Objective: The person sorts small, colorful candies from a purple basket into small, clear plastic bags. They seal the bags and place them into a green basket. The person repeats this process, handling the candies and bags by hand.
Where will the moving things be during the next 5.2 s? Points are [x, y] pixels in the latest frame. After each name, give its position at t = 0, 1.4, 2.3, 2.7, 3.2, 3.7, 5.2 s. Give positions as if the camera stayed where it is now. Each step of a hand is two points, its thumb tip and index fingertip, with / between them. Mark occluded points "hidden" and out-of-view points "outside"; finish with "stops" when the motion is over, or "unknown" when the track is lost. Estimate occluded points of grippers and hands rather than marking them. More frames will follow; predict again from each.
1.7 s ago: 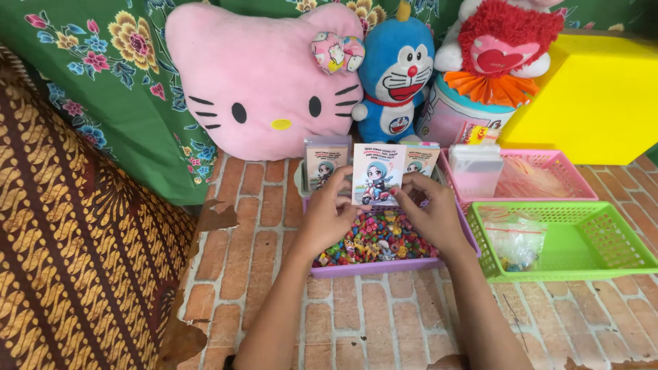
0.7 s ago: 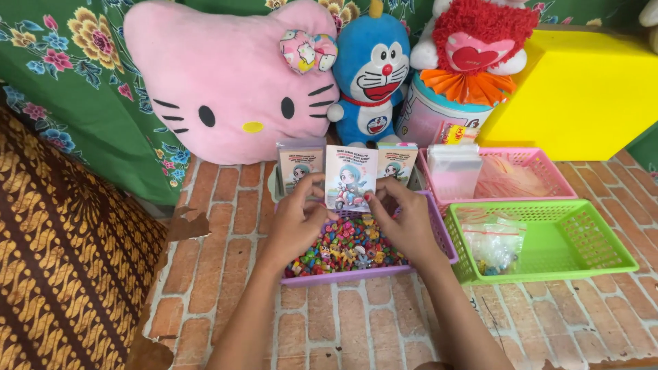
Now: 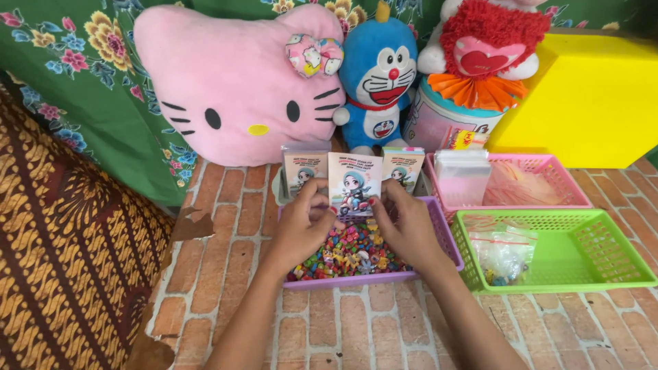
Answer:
left hand: [330, 216]/[332, 185] [327, 205]/[328, 185] [325, 204]/[329, 186] [325, 203]/[326, 186] [322, 201]/[325, 185] [324, 200]/[327, 184] [345, 210]/[326, 174]
right hand: [375, 204]/[377, 203] [374, 197]/[384, 179] [372, 201]/[381, 180] [375, 199]/[377, 176] [372, 204]/[382, 173] [372, 204]/[382, 171] [366, 207]/[367, 191]

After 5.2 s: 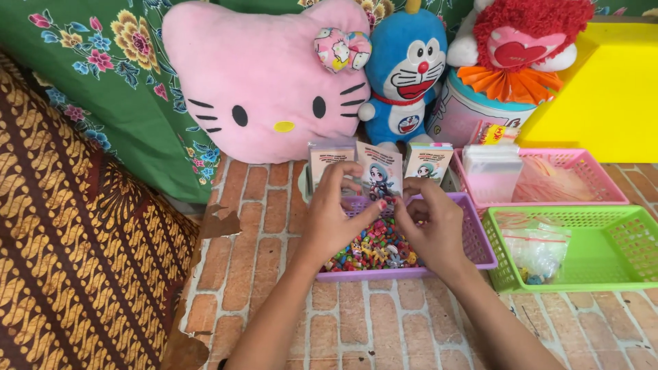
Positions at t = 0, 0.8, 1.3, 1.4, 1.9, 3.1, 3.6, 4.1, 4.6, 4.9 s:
small cartoon picture card: [380, 173] [371, 186] [370, 189] [371, 188] [376, 192] [374, 196] [375, 202] [372, 207] [374, 210] [384, 212]
left hand: [380, 204]/[360, 167] [354, 190]/[358, 167] [355, 188]/[356, 171] [356, 188]/[357, 172] [359, 195]/[363, 184] [360, 204]/[371, 197] [355, 200]/[366, 170] [360, 201]/[366, 171] [367, 204]/[377, 178] [425, 211]/[442, 190]
right hand: [400, 202]/[402, 185] [405, 195]/[399, 179] [399, 200]/[399, 174] [400, 200]/[401, 175] [399, 203]/[420, 159] [385, 208]/[381, 182] [401, 203]/[393, 179] [403, 211]/[401, 178] [427, 197]/[426, 181] [523, 206]/[530, 191]

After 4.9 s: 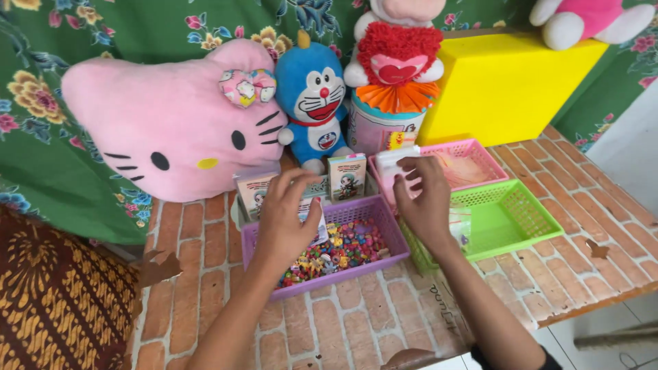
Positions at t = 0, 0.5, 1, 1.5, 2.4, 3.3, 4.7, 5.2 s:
clear plastic sleeve: hidden hidden [396, 146] [380, 124] [275, 184] [277, 189] [278, 195] [277, 189]
left hand: [314, 202]/[323, 181] [388, 156]/[391, 139] [381, 154]/[383, 141] [355, 122]/[343, 95] [260, 190]/[260, 176] [256, 191]/[259, 185] [261, 192]/[261, 193] [256, 190]/[261, 191]
right hand: [399, 179]/[400, 165] [409, 157]/[408, 137] [409, 145]/[410, 141] [408, 119]/[404, 118] [285, 186]/[283, 179] [300, 186]/[297, 179] stops

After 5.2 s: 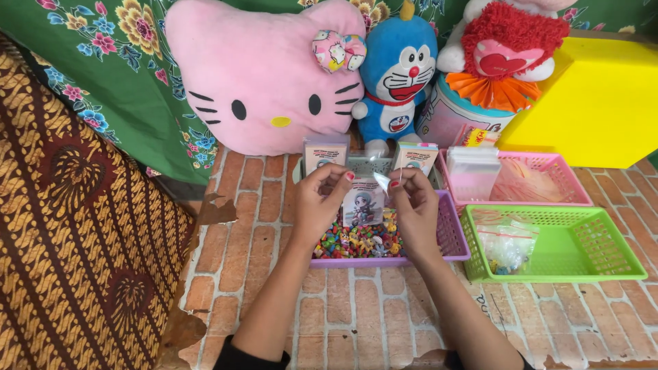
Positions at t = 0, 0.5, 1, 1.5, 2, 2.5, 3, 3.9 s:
small cartoon picture card: [363, 203] [363, 203] [368, 199] [440, 166] [433, 165] [427, 163] [423, 164] [433, 165]
clear plastic sleeve: [370, 179] [349, 175] [350, 175] [368, 179] [374, 186] [376, 190] [381, 193] [384, 195]
left hand: [349, 175]/[353, 177] [331, 166]/[337, 169] [332, 167]/[336, 168] [354, 182]/[355, 180] [361, 189]/[364, 188] stops
right hand: [395, 185]/[389, 178] [391, 195]/[387, 160] [385, 199]/[376, 183] [460, 183]/[475, 179] [451, 180]/[465, 177] [447, 177]/[458, 171] [442, 176]/[454, 169] [453, 178]/[468, 173]

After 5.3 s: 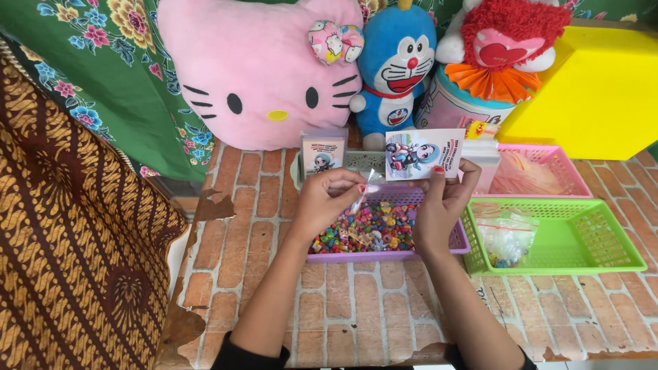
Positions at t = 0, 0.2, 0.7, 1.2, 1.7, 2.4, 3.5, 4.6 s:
small cartoon picture card: [424, 154] [420, 155] [406, 160] [398, 164] [396, 165] [384, 171] [372, 181] [362, 194]
clear plastic sleeve: [373, 189] [373, 190] [375, 193] [370, 190] [367, 190] [363, 194] stops
left hand: [360, 189]/[366, 181] [359, 189]/[364, 180] [356, 186]/[360, 177] [354, 180]/[358, 172] [351, 180]/[357, 171] [351, 182]/[355, 174] stops
right hand: [441, 167]/[453, 159] [438, 168]/[449, 159] [430, 172]/[440, 163] [420, 172]/[427, 164] [422, 173]/[426, 160] [408, 175]/[408, 158] [395, 182]/[387, 167] [396, 184]/[384, 177]

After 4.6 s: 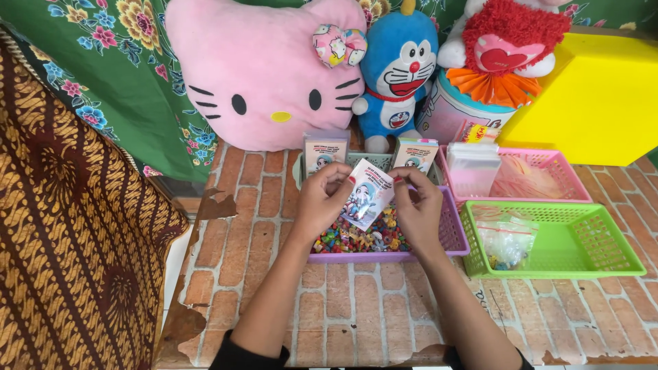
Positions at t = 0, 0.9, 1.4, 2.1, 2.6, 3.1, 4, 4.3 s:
small cartoon picture card: [366, 194] [367, 176] [352, 168] [356, 167] stops
clear plastic sleeve: [363, 198] [365, 177] [350, 168] [355, 167] stops
left hand: [352, 183]/[356, 176] [363, 183]/[359, 151] [336, 166]/[335, 152] [341, 171]/[338, 150] [344, 175]/[345, 154] [342, 176]/[344, 161] stops
right hand: [400, 185]/[388, 178] [408, 171]/[403, 163] [388, 179]/[387, 170] [396, 177]/[393, 169] [400, 173]/[397, 167] [398, 177]/[393, 171] stops

